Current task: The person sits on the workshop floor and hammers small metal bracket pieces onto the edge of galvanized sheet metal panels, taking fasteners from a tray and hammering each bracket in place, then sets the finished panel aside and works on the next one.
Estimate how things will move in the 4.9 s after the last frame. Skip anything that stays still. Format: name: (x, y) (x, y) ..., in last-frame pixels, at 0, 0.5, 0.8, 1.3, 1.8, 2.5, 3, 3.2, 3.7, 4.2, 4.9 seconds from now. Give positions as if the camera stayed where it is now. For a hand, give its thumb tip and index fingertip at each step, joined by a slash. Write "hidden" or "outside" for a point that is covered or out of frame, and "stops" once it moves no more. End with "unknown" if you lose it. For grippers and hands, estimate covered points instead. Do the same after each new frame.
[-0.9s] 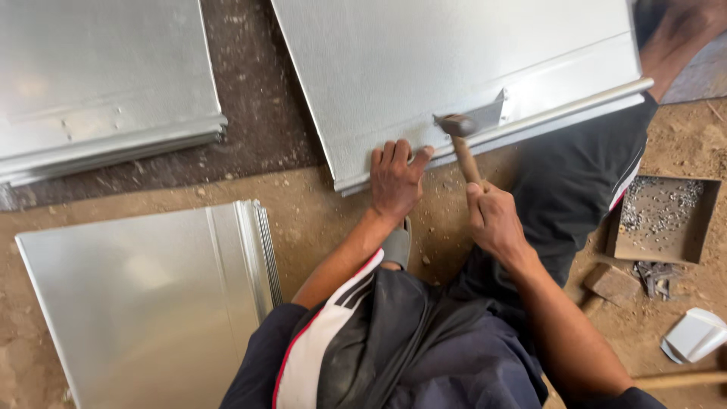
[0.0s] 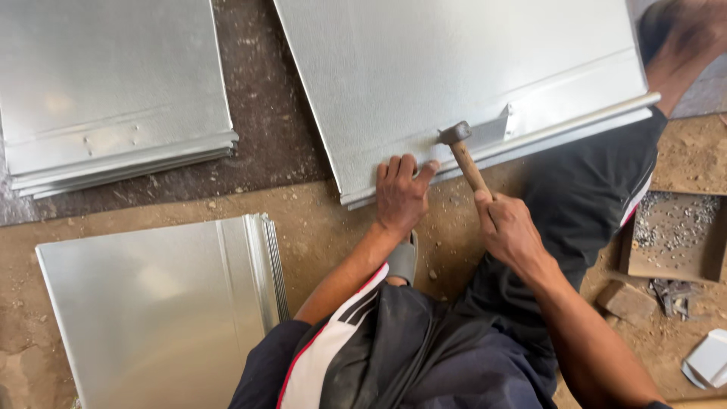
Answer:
hammer with wooden handle: (469, 168) (472, 168) (504, 242) (465, 219) (461, 216) (472, 231) (464, 230) stops
galvanized sheet panel with bracket: (466, 80) (467, 86) (468, 76) (459, 19) (128, 28) (95, 92) (147, 23) stops
left hand: (418, 178)/(434, 167) (422, 182)/(434, 166) (478, 163)/(471, 128) (475, 153)/(489, 126) outside (16, 163)/(36, 148) (338, 70)/(330, 70) (478, 59)/(478, 43) (477, 65)/(472, 53) (474, 67)/(470, 55) (477, 61)/(472, 51)
right hand: (472, 201)/(486, 226) (488, 203)/(496, 217) (484, 255)/(501, 281) (450, 226)/(464, 242) (447, 226)/(466, 242) (457, 238)/(473, 253) (504, 192)/(515, 181) (569, 76)/(579, 76) outside outside outside

